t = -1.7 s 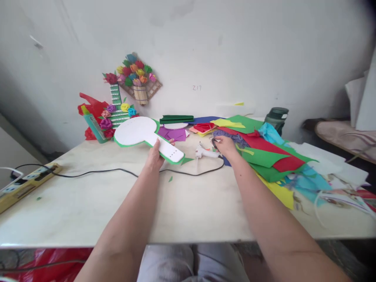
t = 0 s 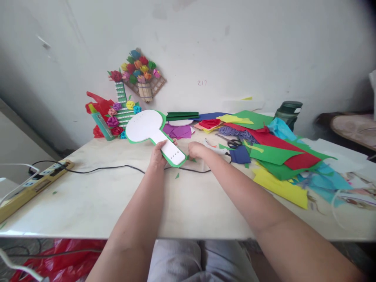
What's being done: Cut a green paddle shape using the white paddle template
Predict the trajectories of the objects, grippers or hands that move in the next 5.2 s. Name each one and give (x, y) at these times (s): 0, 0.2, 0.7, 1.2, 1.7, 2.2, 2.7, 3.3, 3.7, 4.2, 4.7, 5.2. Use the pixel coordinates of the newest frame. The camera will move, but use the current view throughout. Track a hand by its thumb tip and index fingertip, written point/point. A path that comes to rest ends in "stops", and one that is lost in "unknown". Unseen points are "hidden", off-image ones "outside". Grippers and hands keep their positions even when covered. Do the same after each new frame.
green and white paddle cutout: (153, 133) (154, 135) (151, 134) (151, 135) (158, 132) (167, 130) (168, 129) (163, 132) (158, 133) (158, 134) (154, 134) (159, 135)
triangular green paper scrap: (190, 158) (191, 161) (189, 177) (199, 164) (208, 151) (224, 146) (227, 142) hidden hidden hidden hidden hidden
left hand: (166, 142)/(170, 138) (165, 142)/(168, 139) (162, 140)/(166, 138) (163, 140)/(165, 137) (169, 141)/(172, 137) (179, 143)/(181, 140) (179, 143)/(181, 140) (175, 142)/(177, 139) (169, 141)/(172, 138) (170, 140)/(173, 138) (168, 138)/(164, 136) (167, 139)/(166, 135)
right hand: (191, 160)/(189, 156) (190, 158)/(188, 155) (186, 175)/(178, 177) (182, 177)/(179, 178) (208, 147)/(204, 149) (238, 142)/(235, 142) (233, 144)/(230, 146) (238, 134)/(238, 131) (181, 174)/(179, 171) (181, 173)/(181, 175) (181, 175)/(176, 173) (187, 165)/(182, 168)

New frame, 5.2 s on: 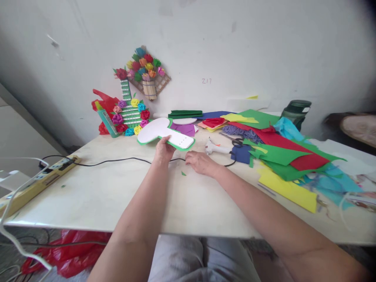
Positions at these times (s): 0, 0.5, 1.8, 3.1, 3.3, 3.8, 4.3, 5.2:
green and white paddle cutout: (163, 132) (161, 132) (172, 129) (176, 117) (173, 119) (171, 127) (179, 122) (185, 121)
left hand: (171, 137)/(170, 133) (175, 137)/(174, 136) (183, 142)/(183, 139) (181, 134)/(188, 136) (181, 134)/(189, 136) (181, 137)/(179, 135) (185, 138)/(185, 138) (187, 139)/(187, 144)
right hand: (190, 164)/(185, 166) (185, 174)/(186, 176) (252, 133)/(248, 130) (193, 148)/(194, 148) (190, 148)/(191, 149) (195, 142)/(191, 146) (190, 151)/(192, 151) (193, 149)/(193, 149)

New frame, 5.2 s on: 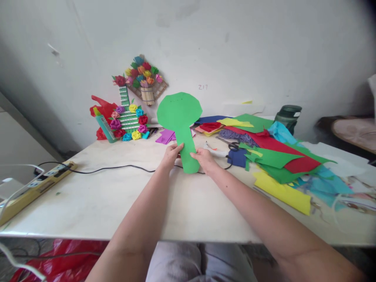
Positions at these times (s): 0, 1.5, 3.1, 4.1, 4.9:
green and white paddle cutout: (182, 126) (196, 128) (181, 129) (178, 136) (161, 129)
left hand: (184, 144)/(184, 149) (195, 148)/(195, 151) (180, 145)/(178, 151) (180, 152)/(177, 151) (167, 146)/(163, 145)
right hand: (190, 154)/(190, 153) (195, 147)/(196, 150) (197, 147)/(197, 150) (201, 149)/(199, 150) (208, 142)/(207, 149)

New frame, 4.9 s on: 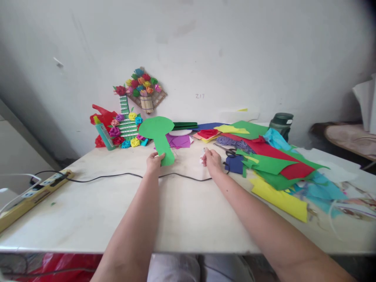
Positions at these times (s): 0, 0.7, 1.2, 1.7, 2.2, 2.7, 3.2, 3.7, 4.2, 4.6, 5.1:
green and white paddle cutout: (159, 136) (173, 144) stops
left hand: (165, 154)/(161, 152) (176, 158)/(172, 158) (179, 157)/(168, 150) (187, 163)/(178, 156) (187, 163)/(180, 153) (188, 162)/(180, 156) (187, 161)/(179, 156) (185, 163)/(178, 155) (181, 162)/(175, 152) (186, 160)/(176, 154) (194, 166)/(188, 159)
right hand: (206, 149)/(205, 156) (202, 153)/(202, 156) (205, 151)/(204, 154) (207, 150)/(206, 154) (204, 153)/(203, 156) (199, 155)/(199, 158) (198, 156)/(198, 159) (196, 158)/(196, 161) (195, 158)/(195, 162) (197, 158)/(196, 161) (197, 155)/(200, 161)

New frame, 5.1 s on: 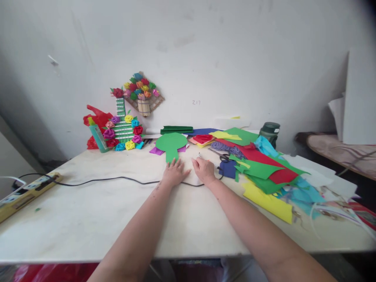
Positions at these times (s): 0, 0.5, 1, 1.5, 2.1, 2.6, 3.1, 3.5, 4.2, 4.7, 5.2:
left hand: (190, 170)/(184, 164) (189, 168)/(180, 159) (190, 165)/(184, 153) (185, 165)/(181, 154) (181, 167)/(178, 159) (185, 163)/(180, 156) (189, 152)/(185, 150) (185, 152)/(183, 149) stops
right hand: (193, 160)/(196, 166) (200, 157)/(201, 162) (201, 157)/(202, 161) (213, 155)/(214, 155) (205, 164)/(206, 160) (202, 163)/(205, 161) (208, 152)/(209, 154) (212, 149)/(209, 147) (206, 143)/(205, 139) (203, 145)/(203, 138) (197, 147)/(193, 146)

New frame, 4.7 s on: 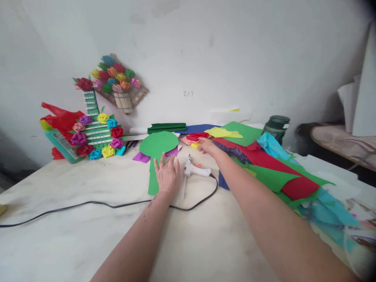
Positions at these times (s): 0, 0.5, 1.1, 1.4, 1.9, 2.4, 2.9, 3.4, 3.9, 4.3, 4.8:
pink crepe paper: (186, 141) (186, 141) (184, 137) (184, 138) (184, 138) (190, 140) (190, 146) (192, 146) (188, 143) (186, 138) (194, 139)
small red crepe paper: (197, 137) (197, 137) (199, 131) (196, 133) (200, 133) (198, 135) (193, 137) (213, 161) stops
left hand: (177, 162)/(175, 156) (175, 161)/(174, 156) (175, 161)/(174, 157) (172, 160)/(173, 157) (179, 145)/(179, 146) (193, 142)/(191, 139) (189, 146)/(189, 142) (181, 146)/(180, 140) (176, 145)/(175, 139) (173, 144)/(172, 139) (181, 144)/(181, 137)
right hand: (198, 147)/(198, 138) (190, 150)/(186, 149) (192, 136)/(188, 132) (192, 138)/(189, 139) (194, 143)/(192, 139) (192, 148)/(188, 147) (196, 142)/(197, 137) (216, 153)/(214, 155) (202, 137)/(201, 143) (209, 133)/(207, 127) (218, 138)/(217, 125)

